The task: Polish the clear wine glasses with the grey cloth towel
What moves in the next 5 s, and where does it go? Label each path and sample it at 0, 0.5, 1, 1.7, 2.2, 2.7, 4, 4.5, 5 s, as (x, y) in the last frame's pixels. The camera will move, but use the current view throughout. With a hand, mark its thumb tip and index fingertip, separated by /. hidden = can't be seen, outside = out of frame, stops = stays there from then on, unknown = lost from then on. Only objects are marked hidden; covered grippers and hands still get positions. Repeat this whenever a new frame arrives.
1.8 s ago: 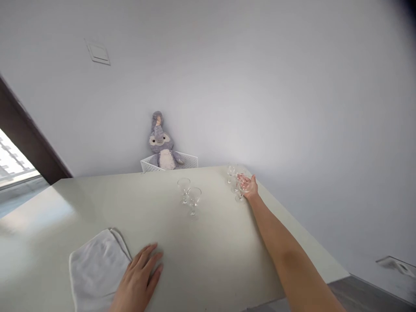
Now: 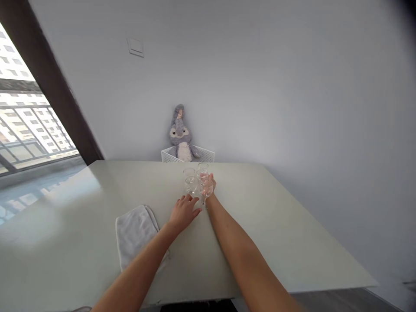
grey cloth towel: (136, 234) (136, 234) (136, 234) (136, 234) (139, 241) (205, 206) (215, 208) (197, 219) (198, 223)
clear wine glass: hidden (184, 191) (168, 186) (161, 186) stops
clear wine glass: (191, 186) (170, 187) (156, 183) (152, 185) stops
clear wine glass: (188, 178) (167, 179) (150, 179) (145, 175) stops
clear wine glass: hidden (179, 172) (165, 172) (160, 172) stops
left hand: (200, 209)/(199, 200) (183, 203)/(180, 201) (165, 194)/(166, 197) (153, 197)/(153, 193) (109, 197)/(95, 194) (134, 196)/(126, 195) (158, 200)/(154, 196) (158, 197)/(155, 193) (153, 190)/(157, 190)

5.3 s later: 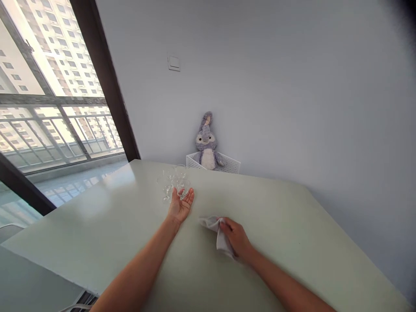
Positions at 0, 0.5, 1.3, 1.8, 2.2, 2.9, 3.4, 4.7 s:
grey cloth towel: (220, 234) (230, 210) (223, 239) (223, 237) (223, 244) (223, 222) (233, 226) (223, 245)
clear wine glass: (181, 187) (213, 205) (213, 214) (213, 216) (215, 213) (207, 213) (216, 215) (219, 216)
left hand: (176, 188)/(183, 190) (214, 207)/(213, 197) (217, 216)/(222, 206) (217, 214)/(222, 207) (220, 218)/(224, 208) (211, 207)/(214, 203) (217, 215)/(220, 205) (223, 221)/(216, 201)
right hand: (222, 223)/(217, 223) (236, 212)/(229, 209) (220, 236)/(215, 223) (218, 237)/(213, 223) (222, 233)/(216, 219) (219, 239)/(218, 219) (224, 230)/(229, 206) (221, 228)/(221, 228)

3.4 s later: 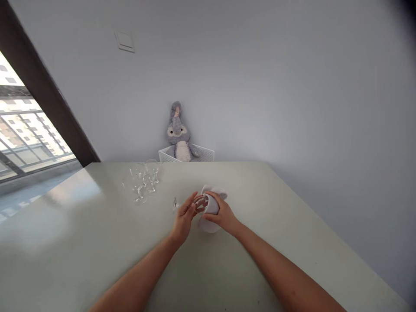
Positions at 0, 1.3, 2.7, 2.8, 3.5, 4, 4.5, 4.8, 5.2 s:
grey cloth towel: (211, 211) (205, 232) (198, 225) (198, 225) (198, 225) (192, 221) (212, 210) (205, 213) (206, 218)
clear wine glass: (193, 204) (196, 204) (250, 175) stops
clear wine glass: (138, 190) (138, 190) (138, 190) (138, 190) (138, 190) (138, 187) (166, 189) (186, 200) (191, 204)
left hand: (194, 204)/(197, 193) (201, 208)/(193, 191) (172, 195)/(165, 190) (169, 195)/(162, 190) (131, 192)/(127, 196) (127, 192)/(135, 189) (157, 188)/(163, 186) (191, 201)/(188, 192) (200, 209)/(198, 196)
right hand: (203, 217)/(206, 193) (200, 215)/(201, 216) (246, 176)/(247, 179) (247, 177)/(249, 180) (252, 185)/(254, 189) (184, 240)/(189, 226) (223, 191)/(216, 195) (206, 214)/(198, 199) (201, 228)/(195, 214)

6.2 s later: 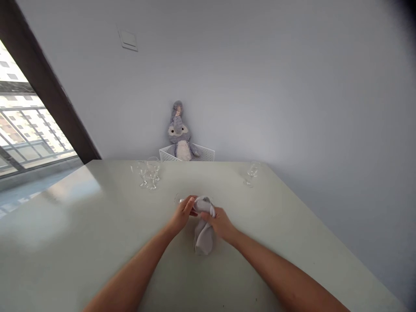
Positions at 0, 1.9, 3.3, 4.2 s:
grey cloth towel: (204, 224) (205, 201) (198, 226) (180, 265)
clear wine glass: (192, 206) hidden (183, 193) (192, 195)
right hand: (204, 212)/(202, 212) (206, 205)/(199, 201) (202, 215)/(195, 209) (195, 209)/(195, 206)

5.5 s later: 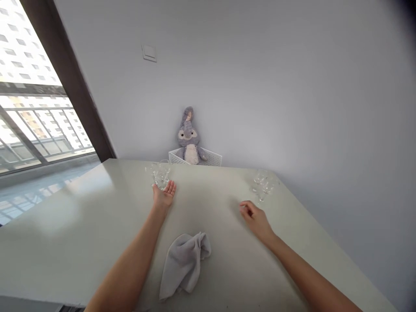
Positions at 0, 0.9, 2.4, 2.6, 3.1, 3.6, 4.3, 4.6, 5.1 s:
grey cloth towel: (185, 263) (211, 214) (215, 219) (215, 217) (220, 213) (217, 208) (216, 211) (217, 205) (223, 201)
clear wine glass: (162, 179) (185, 187) (204, 204) (202, 209) (204, 207) (207, 207) (209, 211) (214, 205) (217, 206)
left hand: (155, 184)/(160, 182) (179, 184)/(181, 187) (210, 211)/(210, 198) (203, 199)/(208, 209) (204, 200)/(209, 203) (203, 211)/(205, 203) (207, 217)/(202, 219) (206, 209)/(207, 197) (217, 218)/(222, 204)
right hand: (240, 209)/(240, 207) (218, 204)/(215, 203) (221, 203)/(212, 209) (207, 225)/(203, 221) (208, 219)/(208, 220) (217, 219)/(211, 217) (215, 212)/(209, 206) (229, 196)/(216, 197) (218, 206)/(213, 205)

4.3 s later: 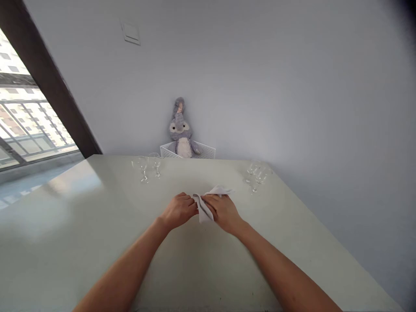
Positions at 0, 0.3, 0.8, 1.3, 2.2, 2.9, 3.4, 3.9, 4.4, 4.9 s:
grey cloth towel: (208, 204) (209, 198) (216, 193) (200, 221) (191, 224) (191, 224) (191, 224) (191, 224) (188, 229) (219, 178)
clear wine glass: (200, 204) (205, 198) (208, 198) (197, 197) (208, 209) (271, 194) (266, 192) stops
clear wine glass: (142, 169) (142, 169) (142, 169) (142, 169) (142, 169) (142, 169) (142, 169) (142, 169) (144, 169) (188, 162)
left hand: (199, 210)/(194, 213) (198, 202)/(199, 190) (209, 211)/(214, 196) (199, 197)/(199, 188) (211, 218)/(200, 193) (187, 193)/(185, 184) (160, 185)/(153, 181) (133, 173)/(142, 173) (136, 168)/(144, 169) (181, 159)/(183, 160)
right hand: (206, 205)/(200, 199) (221, 188)/(208, 190) (210, 199)/(205, 197) (200, 209)/(198, 215) unknown

